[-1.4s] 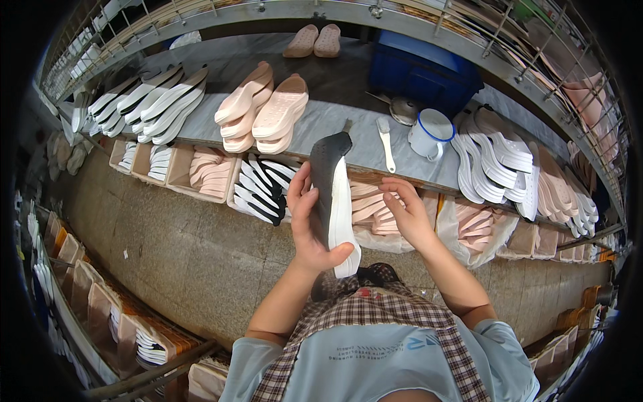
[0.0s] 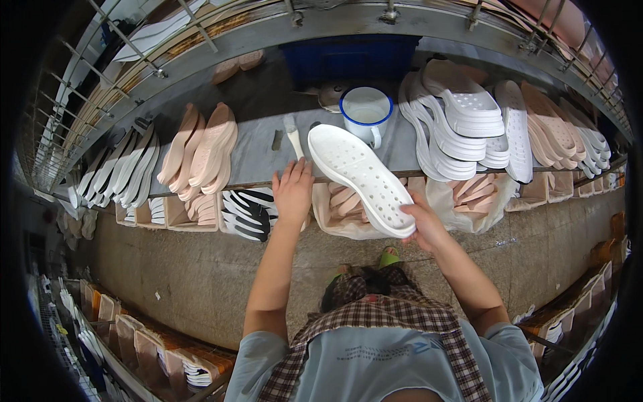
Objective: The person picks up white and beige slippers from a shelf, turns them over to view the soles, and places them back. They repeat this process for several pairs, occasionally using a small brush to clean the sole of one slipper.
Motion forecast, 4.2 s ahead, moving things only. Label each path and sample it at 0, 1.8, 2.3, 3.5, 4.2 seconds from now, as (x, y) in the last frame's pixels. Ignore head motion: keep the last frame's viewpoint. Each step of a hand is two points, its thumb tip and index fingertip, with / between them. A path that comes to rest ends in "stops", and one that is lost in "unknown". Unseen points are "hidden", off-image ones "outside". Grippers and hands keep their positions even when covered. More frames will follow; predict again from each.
white sole with black tread: (362, 181) (508, 128) (508, 128) hidden hidden
left hand: (311, 178)/(307, 163) (508, 289)/(514, 281) (555, 245)/(556, 240) (594, 142)/(595, 134) (572, 86)/(564, 85)
right hand: (403, 209)/(397, 194) (515, 311)/(515, 303) (550, 284)/(550, 269) (585, 263)/(583, 265) (589, 223)/(589, 219)

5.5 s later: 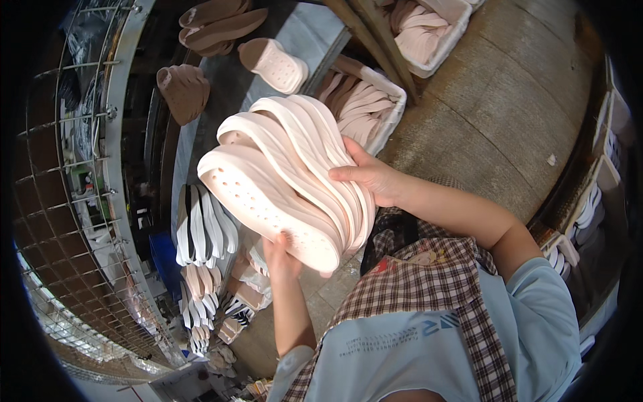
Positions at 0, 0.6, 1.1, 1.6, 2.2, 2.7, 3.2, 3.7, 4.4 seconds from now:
stack of pale pink soles: (291, 183) (366, 147) (390, 166) (392, 161) (380, 120) (364, 120) (360, 117) (373, 129) (395, 137)
left hand: (280, 235)/(274, 212) (319, 114)/(347, 115) (357, 129)/(382, 138) (361, 128)/(384, 138) (331, 130)/(353, 110) (320, 125)/(339, 108) (311, 118)/(331, 100) (310, 123)/(329, 105) (381, 82)/(409, 76)
right hand: (331, 173)/(326, 142) (407, 128)/(400, 121) (425, 146)/(406, 154) (427, 147)/(408, 153) (423, 168)/(435, 111) (413, 191)/(438, 118) (419, 199)/(426, 123) (425, 180)/(434, 107) (458, 161)/(453, 134)

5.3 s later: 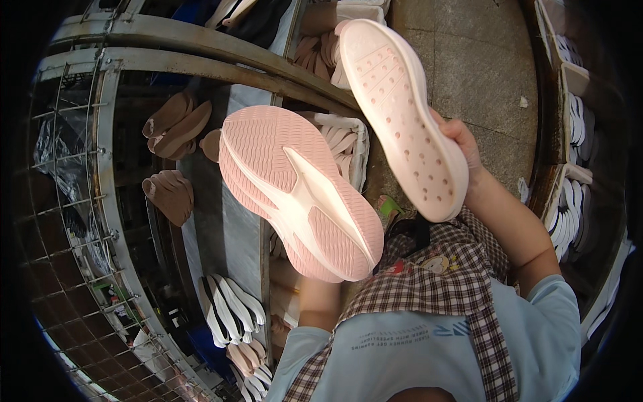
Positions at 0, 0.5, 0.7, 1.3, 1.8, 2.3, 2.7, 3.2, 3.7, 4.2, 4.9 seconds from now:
stack of pale pink soles: (347, 166) (332, 184) (331, 186) (270, 235) (241, 235) (233, 208) (220, 198) stops
stack of pale pink soles: (169, 195) (169, 195) (169, 195) (169, 195) (169, 195) (169, 195) (173, 196) (207, 249) (294, 280) (353, 193) (369, 191)
left hand: (299, 174)/(323, 154) (285, 193)/(315, 159) (301, 205)/(326, 172) (249, 221)/(264, 187) (229, 225)/(221, 213) (220, 204)/(214, 194) (175, 220)/(190, 211) (231, 281)/(243, 268) (319, 311)/(303, 297) (314, 183)/(345, 178) (338, 173)/(367, 171)
right hand: (438, 130)/(395, 105) (420, 155)/(380, 134) (400, 172)/(367, 146) (369, 179)/(336, 166) (282, 197)/(273, 211) (298, 170)/(295, 183) (299, 165)/(302, 169) (291, 235)/(295, 240) (312, 253)/(310, 245) (379, 157)/(364, 166) (399, 149)/(381, 168)

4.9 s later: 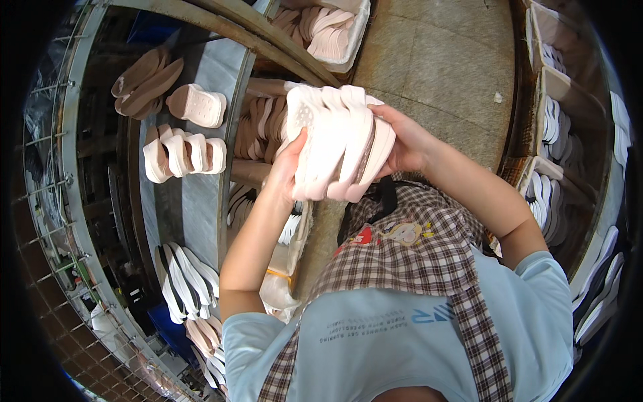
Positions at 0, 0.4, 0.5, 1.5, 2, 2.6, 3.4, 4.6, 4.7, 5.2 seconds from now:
stack of pale pink soles: (337, 143) (325, 127) (322, 127) (296, 118) (295, 114) (294, 137) (325, 132) (307, 136) (317, 140) (296, 143)
left hand: (304, 128)/(334, 129) (287, 144)/(310, 132) (286, 146)/(308, 132) (276, 143)/(290, 121) (258, 134)/(272, 111) (278, 141)/(295, 119) (283, 129)/(306, 105) (255, 157)/(282, 125) (261, 151)/(288, 119) (253, 151)/(282, 115)
right hand: (370, 106)/(350, 127) (363, 119)/(371, 88) (362, 122)/(370, 85) (358, 162)/(356, 98) (363, 158)/(353, 95) (365, 127)/(356, 75) (380, 140)/(368, 107) (392, 120)/(351, 101) (382, 126)/(343, 104) (395, 124)/(353, 107)

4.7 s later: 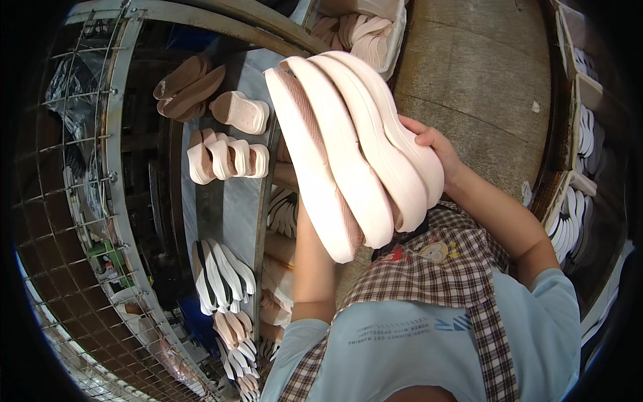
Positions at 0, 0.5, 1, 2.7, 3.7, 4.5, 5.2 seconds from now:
stack of pale pink soles: (354, 156) (341, 156) (348, 161) (386, 153) (290, 142) (293, 153) hidden
left hand: (301, 161)/(328, 132) (294, 162)/(322, 128) (346, 178)/(325, 138) (371, 246)/(367, 218) (269, 135)/(260, 135) (286, 143)/(273, 135) (397, 202)/(399, 174)
right hand: (418, 141)/(381, 117) (430, 139)/(391, 121) (393, 181)/(380, 124) (399, 145)/(387, 134) (303, 146)/(313, 130) (304, 166)/(304, 163) (401, 199)/(400, 196)

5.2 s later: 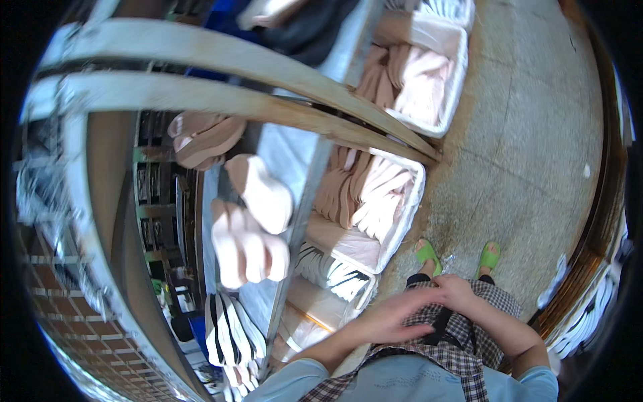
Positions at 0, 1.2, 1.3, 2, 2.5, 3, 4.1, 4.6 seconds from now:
stack of pale pink soles: (206, 153) (206, 153) (206, 153) (192, 153) (197, 206) (317, 245) (417, 280) (417, 275)
single pale pink sole: (211, 139) (186, 147) (194, 143) (201, 110) hidden hidden hidden hidden
left hand: (427, 329)/(439, 296) (184, 155)/(184, 153) (193, 152)/(194, 151) (198, 156)/(212, 153) (177, 228)/(198, 205) (317, 320)/(327, 269) (372, 246)/(404, 241) (380, 240)/(411, 238)
right hand: (435, 289)/(435, 284) (435, 268)/(436, 258) (436, 267)/(438, 258) (434, 272)/(436, 265) (385, 227)/(383, 210) (356, 215)/(335, 210) (455, 265)/(424, 276) (457, 266)/(428, 281)

